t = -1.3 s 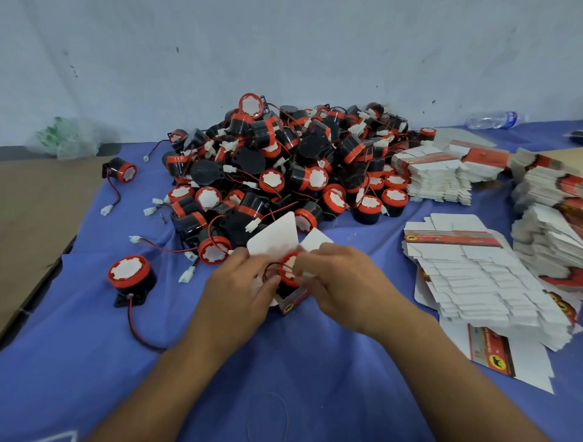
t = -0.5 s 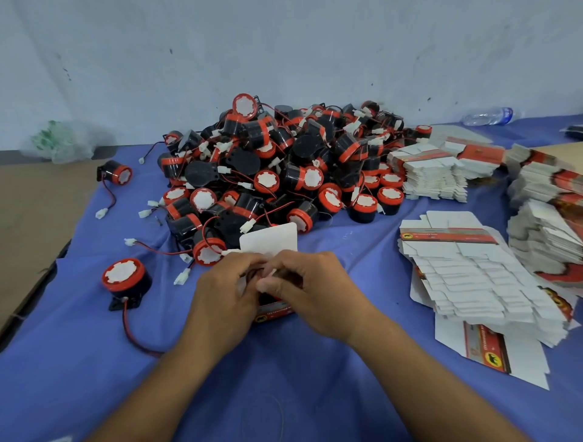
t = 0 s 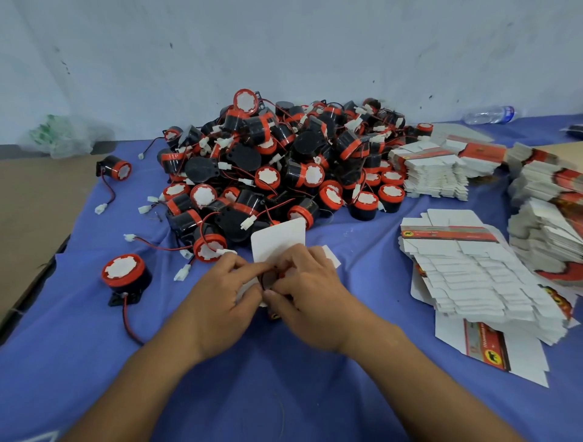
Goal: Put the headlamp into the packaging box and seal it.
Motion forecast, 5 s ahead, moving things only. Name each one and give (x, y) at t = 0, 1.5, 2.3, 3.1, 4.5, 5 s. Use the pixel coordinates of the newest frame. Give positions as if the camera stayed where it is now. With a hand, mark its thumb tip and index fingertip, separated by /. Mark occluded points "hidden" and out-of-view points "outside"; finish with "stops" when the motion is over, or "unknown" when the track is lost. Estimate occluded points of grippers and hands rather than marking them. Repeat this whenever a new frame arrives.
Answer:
red and white packaging box: (450, 232) (450, 232) (450, 232) (450, 232) (450, 232) (438, 233)
left hand: (260, 279)/(276, 259) (267, 283)/(287, 261) (279, 306)/(267, 277) (259, 288)/(271, 265) (252, 277)/(254, 274) (253, 273)/(256, 275)
right hand: (264, 290)/(269, 304) (291, 282)/(297, 243) (285, 292)/(281, 265) (284, 281)/(270, 267) unknown

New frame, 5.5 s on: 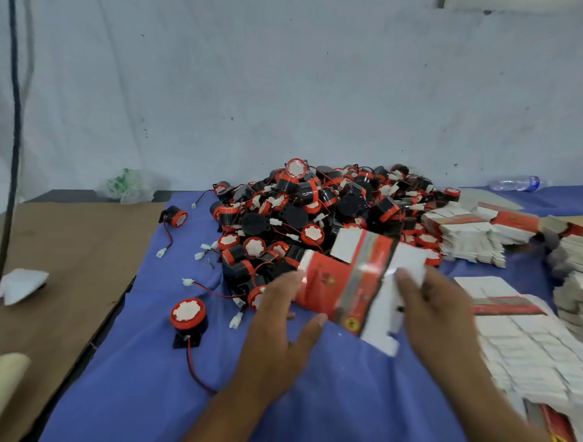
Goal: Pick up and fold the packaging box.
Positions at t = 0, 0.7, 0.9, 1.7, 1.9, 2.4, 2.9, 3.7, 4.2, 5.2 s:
red and white packaging box: (362, 283) (334, 294) (342, 302) (324, 315) (330, 319) (343, 347) (313, 350) (332, 335) (370, 336) (358, 335)
left hand: (323, 313)/(308, 271) (340, 339)/(316, 269) (339, 331)/(328, 268) (334, 329)/(298, 264) (311, 314)/(298, 260) (320, 314)/(326, 299) (296, 317)/(308, 298) (317, 316)/(336, 309) (349, 332)/(350, 294) (373, 357)/(343, 294)
right hand: (398, 271)/(398, 294) (352, 315)/(347, 333) (340, 317)/(339, 337) (339, 346)/(348, 360) (350, 322)/(361, 337) (350, 363)/(320, 301) (307, 393)/(315, 336) (336, 333)/(333, 326) (367, 316)/(354, 302) (362, 300)/(340, 309)

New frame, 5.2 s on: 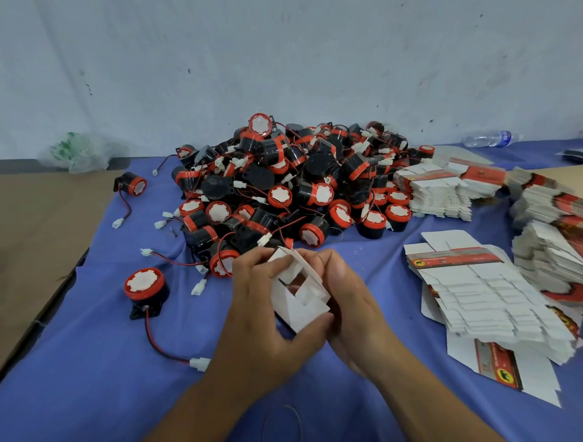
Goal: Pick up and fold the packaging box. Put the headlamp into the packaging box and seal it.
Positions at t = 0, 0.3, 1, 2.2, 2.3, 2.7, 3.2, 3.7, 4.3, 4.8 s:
red and white packaging box: (299, 292) (294, 294) (283, 302) (310, 273) (304, 274) (295, 293) (291, 295) (297, 294) (289, 290) (291, 291)
red and black headlamp with wire: (314, 231) (314, 231) (314, 231) (314, 231) (314, 231) (314, 231) (314, 231) (314, 231) (305, 231) (365, 178)
left hand: (327, 313)/(296, 252) (321, 319)/(288, 246) (315, 319)/(283, 244) (294, 300)/(293, 291) (301, 296)/(296, 284) (302, 301)/(287, 281) (255, 306)/(276, 281) (296, 310)/(277, 290) (300, 314)/(273, 266) (300, 317)/(275, 278)
right hand: (313, 256)/(292, 268) (286, 290)/(289, 256) (285, 292)/(275, 253) (309, 303)/(327, 304) (300, 303)/(317, 310) (284, 329)/(323, 274) (294, 314)/(320, 310) (307, 316)/(303, 303) (300, 237)/(308, 213) (377, 193)/(374, 154)

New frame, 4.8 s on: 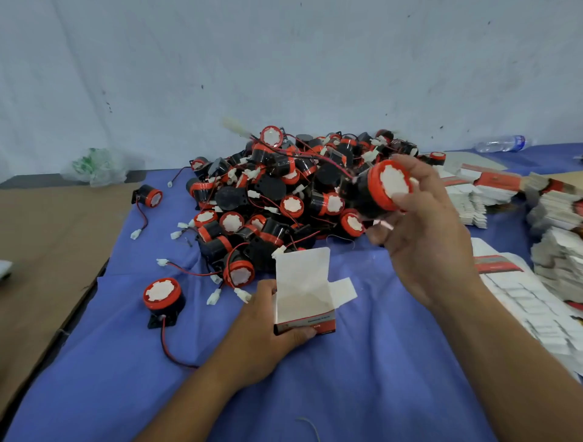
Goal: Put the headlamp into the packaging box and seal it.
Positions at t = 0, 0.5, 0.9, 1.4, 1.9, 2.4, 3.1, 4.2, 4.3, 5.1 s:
red and white packaging box: (305, 301) (303, 298) (304, 298) (302, 299) (300, 293) (310, 296) (316, 306) (305, 292) (305, 291) (313, 294)
red and black headlamp with wire: (378, 189) (317, 284) (320, 279) (321, 290) hidden hidden (323, 299) hidden hidden (320, 288)
left hand: (315, 327)/(289, 288) (313, 319)/(314, 285) (312, 317)/(304, 273) (310, 322)/(302, 301) (310, 320)/(304, 303) (298, 308)/(295, 287) (307, 296)/(317, 302) (297, 290)/(295, 261) (296, 291)/(296, 263) (289, 291)/(299, 281)
right hand: (390, 204)/(387, 166) (311, 295)/(301, 270) (311, 289)/(308, 272) (311, 292)/(306, 285) (300, 308)/(302, 311) (319, 294)/(312, 297) (308, 273)/(304, 255) (295, 308)/(299, 324) (296, 314)/(290, 318) (355, 253)/(341, 264)

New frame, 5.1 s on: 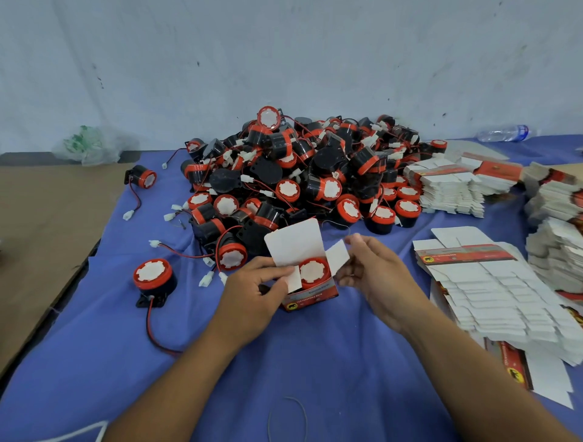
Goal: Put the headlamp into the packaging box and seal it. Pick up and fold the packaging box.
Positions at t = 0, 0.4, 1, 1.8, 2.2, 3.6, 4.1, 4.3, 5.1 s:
red and white packaging box: (306, 279) (312, 282) (313, 284) (309, 291) (307, 289) hidden hidden hidden hidden
red and white packaging box: (465, 253) (465, 253) (465, 253) (465, 253) (465, 253) (465, 253) (440, 192) (337, 242) (291, 282)
left hand: (282, 275)/(292, 265) (299, 279)/(306, 266) (304, 296)/(307, 266) (292, 286)/(306, 267) (302, 299)/(306, 273) unknown
right hand: (349, 238)/(335, 249) (318, 279)/(323, 260) (318, 292)/(308, 260) (316, 284)/(302, 269) (318, 289)/(306, 279) unknown

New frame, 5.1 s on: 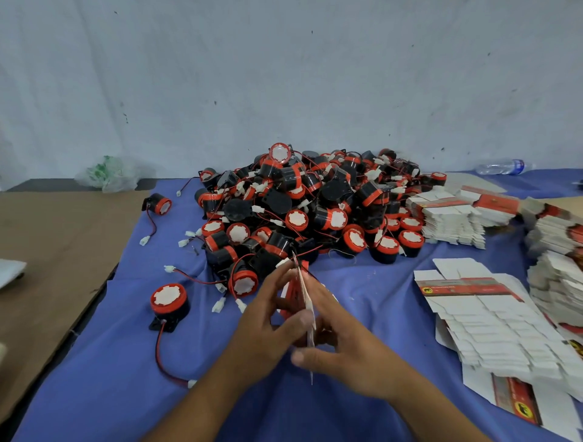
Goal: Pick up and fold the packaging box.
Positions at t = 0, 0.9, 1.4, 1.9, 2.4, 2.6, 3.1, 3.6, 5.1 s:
red and white packaging box: (303, 310) (308, 309) (308, 318) (317, 343) (307, 323) (316, 319) (323, 319) (322, 306) (324, 314)
left hand: (312, 309)/(294, 257) (311, 309)/(294, 256) (297, 310)/(299, 260) (303, 315)/(322, 284) (275, 283)/(295, 287) (286, 298)/(302, 293) (310, 313)/(322, 297) (282, 287)/(305, 265) (337, 343)/(322, 273)
right hand: (288, 351)/(296, 273) (299, 329)/(297, 277) (291, 372)/(299, 288) (326, 300)/(333, 320) (320, 302)/(298, 298) (333, 296)/(317, 283) (334, 315)/(323, 285) (336, 287)/(330, 277) (329, 306)/(330, 295)

